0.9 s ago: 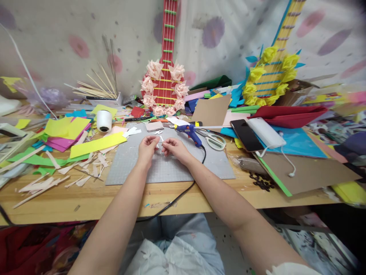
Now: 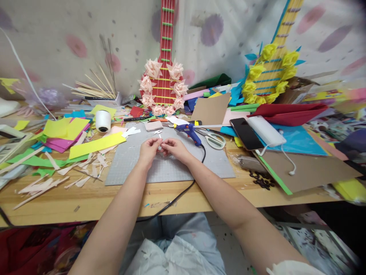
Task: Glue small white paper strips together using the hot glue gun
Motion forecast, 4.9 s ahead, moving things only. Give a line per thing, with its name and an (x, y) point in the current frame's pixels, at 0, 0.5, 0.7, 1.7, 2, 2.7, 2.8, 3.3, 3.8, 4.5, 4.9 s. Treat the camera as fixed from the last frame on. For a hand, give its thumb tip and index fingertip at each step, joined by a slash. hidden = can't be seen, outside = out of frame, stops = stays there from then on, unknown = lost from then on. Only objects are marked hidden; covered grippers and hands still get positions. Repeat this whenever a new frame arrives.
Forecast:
small rolled white paper strip: (160, 144) (161, 143) (161, 143) (149, 119) (162, 124) (158, 130) (158, 130) (158, 130) (158, 130) (164, 131) (163, 128)
thin metal rod: hidden hidden hidden (158, 140) (158, 140) (158, 140) (158, 140) (158, 140) (161, 142) (164, 139) (167, 139)
left hand: (164, 139)/(163, 140) (164, 139)/(163, 141) (163, 139)/(163, 141) (151, 121)/(149, 122) (159, 130)/(157, 128) (150, 133)/(148, 134) (149, 130)/(147, 132) (144, 130)/(140, 131) (155, 131)/(151, 132) (167, 133)/(162, 130) (164, 133)/(162, 126)
right hand: (160, 145)/(162, 147) (160, 144)/(163, 146) (160, 144)/(162, 147) (171, 137)/(171, 138) (171, 140)/(172, 141) (165, 139)/(162, 137) (163, 137)/(157, 134) (158, 139)/(156, 139) (164, 137)/(166, 135) (162, 140)/(164, 138) (172, 139)/(169, 134)

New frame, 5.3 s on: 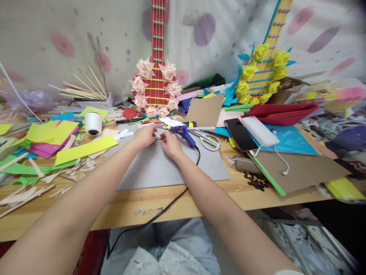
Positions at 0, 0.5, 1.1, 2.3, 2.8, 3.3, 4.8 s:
small rolled white paper strip: (157, 135) (153, 132) stops
thin metal rod: (160, 141) hidden hidden (149, 145) stops
left hand: (155, 138)/(157, 132) (150, 135)/(154, 130) (142, 139)/(146, 129) (133, 135)/(130, 133) (130, 142)/(129, 139) (131, 143)/(130, 138) (125, 131)/(125, 131)
right hand: (164, 143)/(159, 136) (159, 137)/(154, 132) (161, 139)/(153, 131) (163, 141)/(160, 131) (160, 144)/(158, 141) (157, 143)/(158, 144) (165, 142)/(163, 141)

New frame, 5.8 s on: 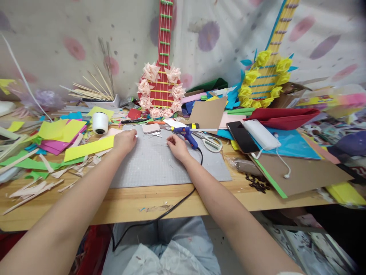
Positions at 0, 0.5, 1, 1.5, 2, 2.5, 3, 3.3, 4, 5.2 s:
blue hot glue gun: (187, 134) (187, 134) (187, 134) (187, 134) (187, 134) (186, 133) (171, 140) stops
white paper strip: (136, 136) (139, 139) (144, 145) (142, 141) (142, 143) stops
left hand: (135, 136)/(136, 135) (138, 140)/(140, 137) (145, 147)/(144, 139) (158, 146)/(159, 145) (149, 147)/(149, 148) (146, 146)/(146, 147) (147, 148)/(147, 149) stops
right hand: (168, 143)/(167, 141) (169, 142)/(167, 140) (169, 142)/(167, 139) (166, 142)/(163, 141) (172, 147)/(173, 148) (179, 137)/(182, 136) (165, 145)/(169, 150) stops

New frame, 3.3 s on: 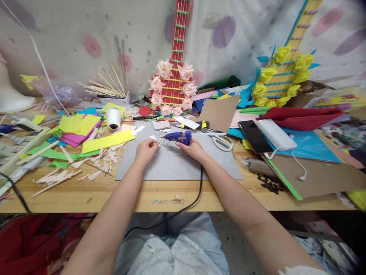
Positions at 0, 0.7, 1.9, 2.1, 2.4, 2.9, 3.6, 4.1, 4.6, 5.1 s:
blue hot glue gun: (181, 137) (181, 138) (182, 137) (182, 137) (181, 137) (184, 136) (196, 132) stops
white paper strip: (155, 141) (155, 141) (155, 140) (155, 140) (155, 140) (155, 141) (154, 142) (154, 142) (153, 139) (162, 146)
left hand: (158, 143)/(158, 145) (158, 143)/(158, 145) (159, 144)/(159, 145) (159, 143)/(158, 145) (159, 143)/(159, 145) (159, 142)/(159, 144) (146, 136)/(147, 135) (142, 135)/(144, 136) (140, 136)/(142, 138) (160, 144)/(159, 144)
right hand: (176, 143)/(178, 145) (176, 143)/(178, 146) (177, 142)/(180, 145) (177, 142)/(180, 145) (176, 143)/(178, 145) (179, 141)/(181, 142) (191, 136)/(198, 134) (176, 152)/(176, 148) (160, 143)/(159, 143) (168, 141)/(170, 140)

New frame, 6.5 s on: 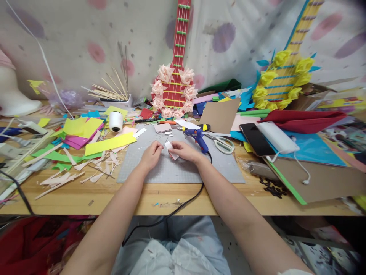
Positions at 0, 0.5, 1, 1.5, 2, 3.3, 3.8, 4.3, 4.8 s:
right hand: (168, 151)/(168, 152) (167, 151)/(169, 152) (167, 151)/(170, 152) (166, 146)/(169, 149) (167, 145)/(168, 148) (167, 144)/(169, 148) (167, 144)/(169, 148) (170, 143)/(168, 140) (168, 145)/(167, 146)

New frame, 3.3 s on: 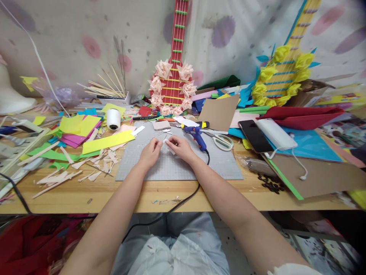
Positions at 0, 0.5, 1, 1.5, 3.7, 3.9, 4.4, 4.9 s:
white paper strip: (166, 143) (166, 143) (166, 142) (165, 142) (164, 141) (158, 142) (161, 139) (156, 136)
right hand: (166, 142)/(168, 146) (166, 141)/(168, 146) (168, 140)/(166, 138) (167, 142)/(165, 143) (164, 143)/(166, 136) (169, 137)/(174, 130) (160, 143)/(161, 145) (159, 149)/(160, 150)

